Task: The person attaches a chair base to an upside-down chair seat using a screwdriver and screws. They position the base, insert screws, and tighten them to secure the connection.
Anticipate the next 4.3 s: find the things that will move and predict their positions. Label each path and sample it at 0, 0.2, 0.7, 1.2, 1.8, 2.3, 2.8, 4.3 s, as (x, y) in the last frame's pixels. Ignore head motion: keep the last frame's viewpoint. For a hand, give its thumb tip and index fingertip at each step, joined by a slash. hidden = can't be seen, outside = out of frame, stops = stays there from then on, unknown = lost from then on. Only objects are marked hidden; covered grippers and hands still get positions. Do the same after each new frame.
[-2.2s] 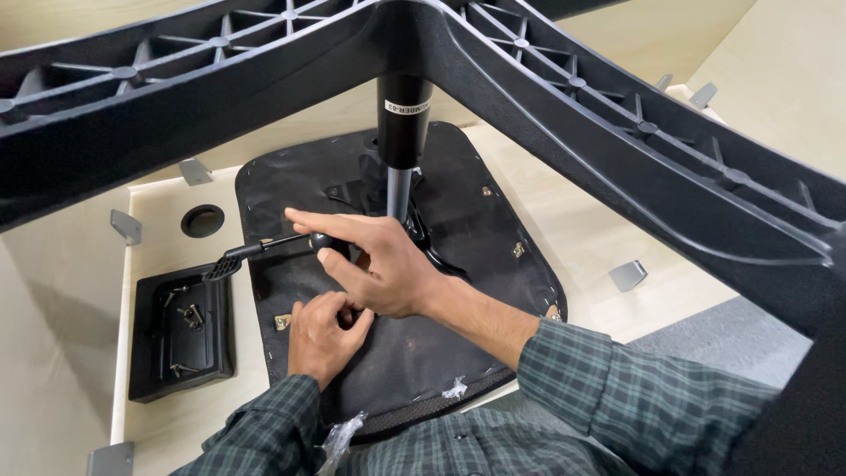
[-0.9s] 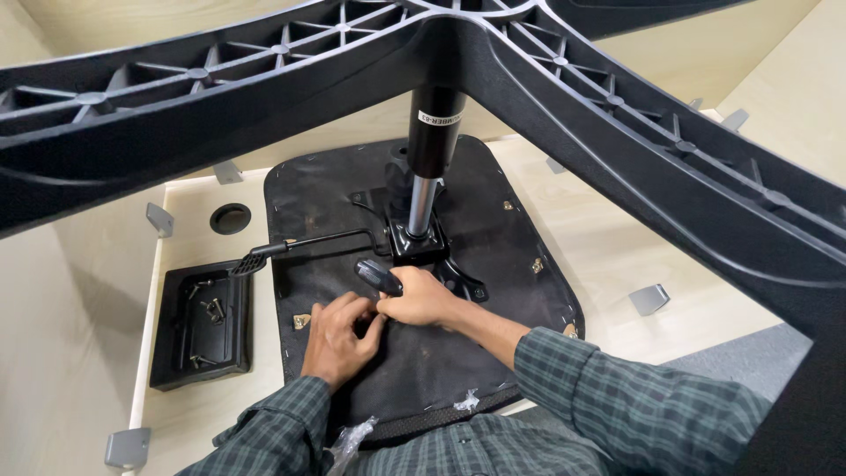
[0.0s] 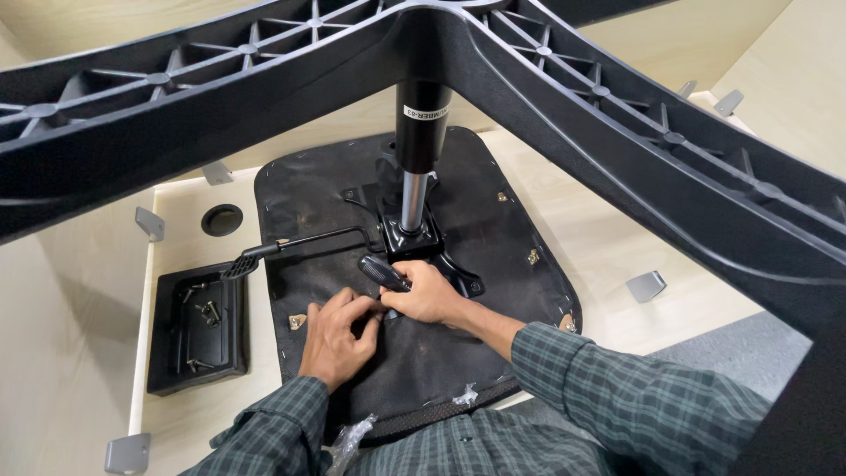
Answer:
black-handled screwdriver: (390, 276) (391, 276) (391, 275) (393, 275) (391, 274) (395, 231) (385, 245) (378, 259)
right hand: (386, 298)/(388, 297) (386, 297)/(387, 297) (388, 297)/(388, 296) (388, 297)/(390, 297) (386, 292)/(394, 297) (380, 256)/(395, 240) (366, 269)/(382, 247) (350, 289)/(365, 269)

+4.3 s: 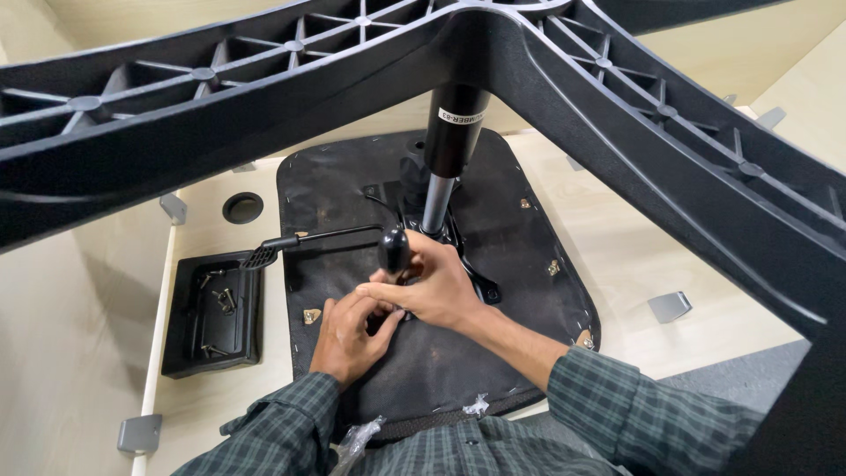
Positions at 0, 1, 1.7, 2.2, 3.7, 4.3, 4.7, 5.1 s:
black-handled screwdriver: (394, 255) (372, 245) (404, 274) (416, 272) (417, 271) (416, 270) (415, 271) (416, 255)
right hand: (365, 284)/(380, 265) (374, 279)/(377, 266) (392, 292)/(407, 300) (401, 293)/(410, 303) (404, 292)/(413, 301) (402, 292)/(414, 303) (402, 293)/(411, 302) (405, 270)/(412, 282)

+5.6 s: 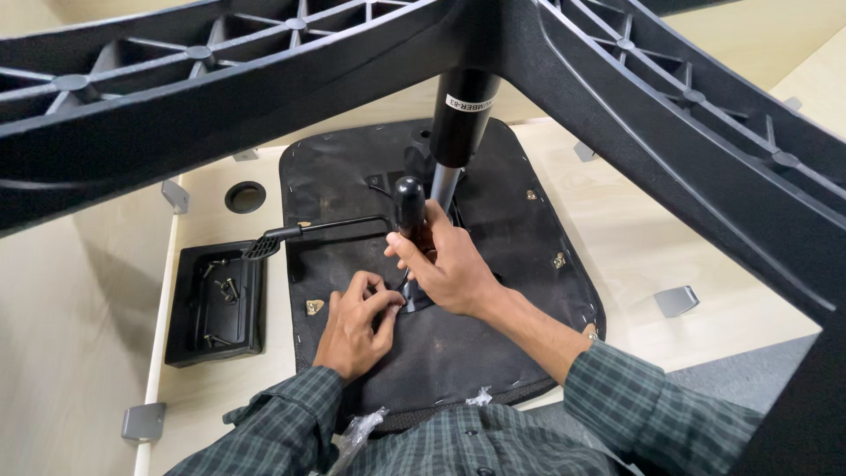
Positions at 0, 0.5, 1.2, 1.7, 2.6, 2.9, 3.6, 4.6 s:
black-handled screwdriver: (410, 216) (408, 244) (406, 243) (393, 249) (405, 248) (366, 244) (376, 251) (372, 254)
left hand: (395, 311)/(400, 305) (392, 313)/(394, 305) (392, 313)/(389, 300) (395, 311)/(387, 303) stops
right hand: (395, 238)/(402, 228) (388, 267)/(396, 257) (388, 269)/(393, 260) (366, 273)/(390, 259) (368, 278)/(380, 271) (373, 276)/(372, 259) (375, 285)/(368, 267) (369, 286)/(377, 268)

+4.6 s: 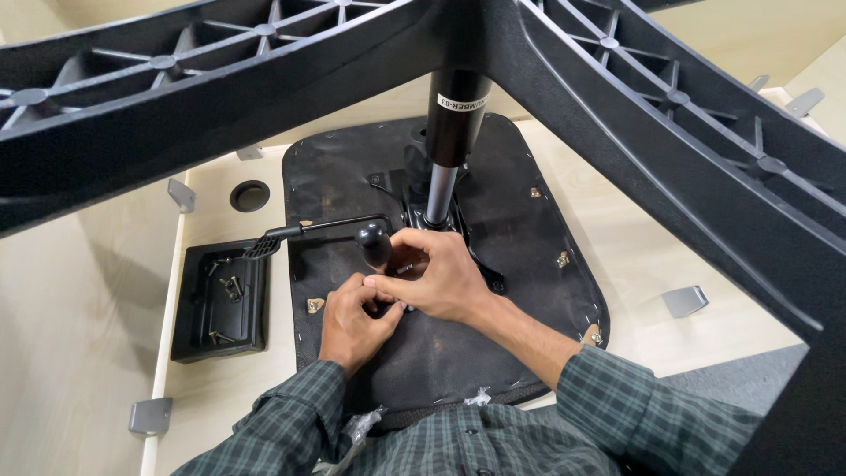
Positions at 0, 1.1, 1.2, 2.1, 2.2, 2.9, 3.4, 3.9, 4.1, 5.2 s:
black-handled screwdriver: (375, 249) (378, 250) (373, 245) (374, 234) (384, 231) (402, 220) (387, 228) (398, 246) (426, 237) (534, 116)
small metal screw: hidden hidden hidden (395, 302) (395, 303) (389, 297) (336, 295) hidden hidden hidden
left hand: (401, 306)/(388, 301) (400, 306)/(388, 303) (399, 306)/(389, 301) (398, 308)/(387, 302) (397, 307)/(389, 301) (392, 307)/(384, 298) (334, 301)/(335, 286) (258, 329)/(249, 306) (267, 316)/(260, 302) (442, 253)/(434, 248)
right hand: (373, 280)/(380, 262) (363, 277)/(387, 265) (363, 277)/(384, 261) (375, 272)/(377, 251) (380, 269)/(378, 245) (379, 252)/(388, 239) (366, 251)/(359, 246) (382, 270)/(368, 265) (407, 258)/(395, 253) (496, 133)/(504, 144)

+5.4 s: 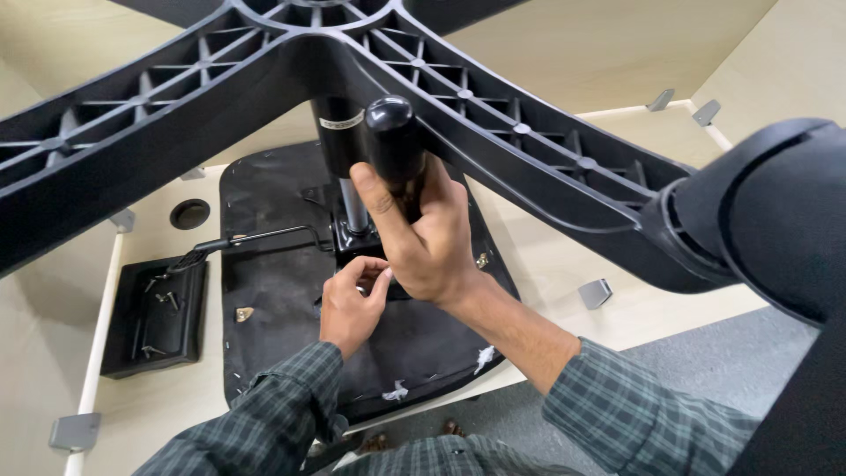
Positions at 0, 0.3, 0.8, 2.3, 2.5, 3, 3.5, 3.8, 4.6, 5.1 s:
black-handled screwdriver: (395, 149) (387, 150) (418, 160) (425, 284) (425, 278) (435, 280) (414, 278) (412, 284) (432, 256) (425, 268)
small metal screw: (408, 311) (408, 311) (408, 311) (431, 307) (431, 302) (434, 306) (410, 313) (413, 322) (416, 319) (409, 317)
left hand: (389, 271)/(384, 267) (391, 280)/(386, 270) (389, 290)/(382, 283) (419, 317)/(415, 307) (421, 317)/(419, 306) (426, 318)/(425, 314) (402, 326)/(405, 316) (404, 327)/(397, 321) (418, 327)/(410, 317) (417, 325)/(407, 326)
right hand: (364, 178)/(381, 182) (363, 181)/(381, 177) (376, 184)/(389, 180) (427, 299)/(441, 289) (428, 295)/(444, 290) (433, 301)/(445, 295) (413, 308)/(420, 297) (412, 312)/(418, 302) (408, 266)/(426, 282) (387, 283)/(418, 290)

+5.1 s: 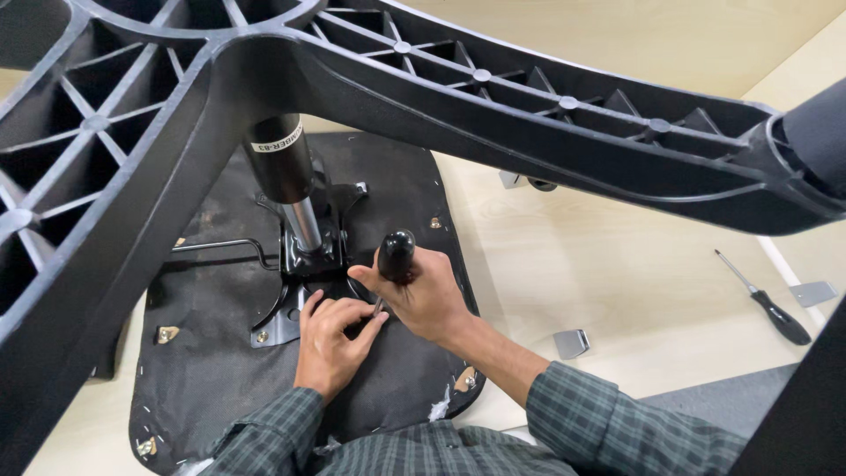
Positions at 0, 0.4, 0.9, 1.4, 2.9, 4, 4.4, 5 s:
black-handled screwdriver: (395, 260) (384, 273) (370, 266) (347, 258) (347, 270) (361, 275) (365, 256) (373, 255)
small metal screw: (377, 313) (372, 317) (363, 318) stops
left hand: (382, 318)/(372, 318) (375, 324)/(366, 320) (366, 325)/(358, 320) (365, 326)/(354, 321) (359, 327)/(349, 323) (358, 323)/(350, 315) (364, 328)/(357, 320) (365, 322)/(358, 315)
right hand: (354, 275)/(386, 283) (347, 287)/(372, 290) (335, 284)/(357, 288) (344, 283)/(333, 258) (334, 304)/(340, 283) (342, 303)/(339, 279) (355, 288)/(348, 253) (355, 287)/(360, 254)

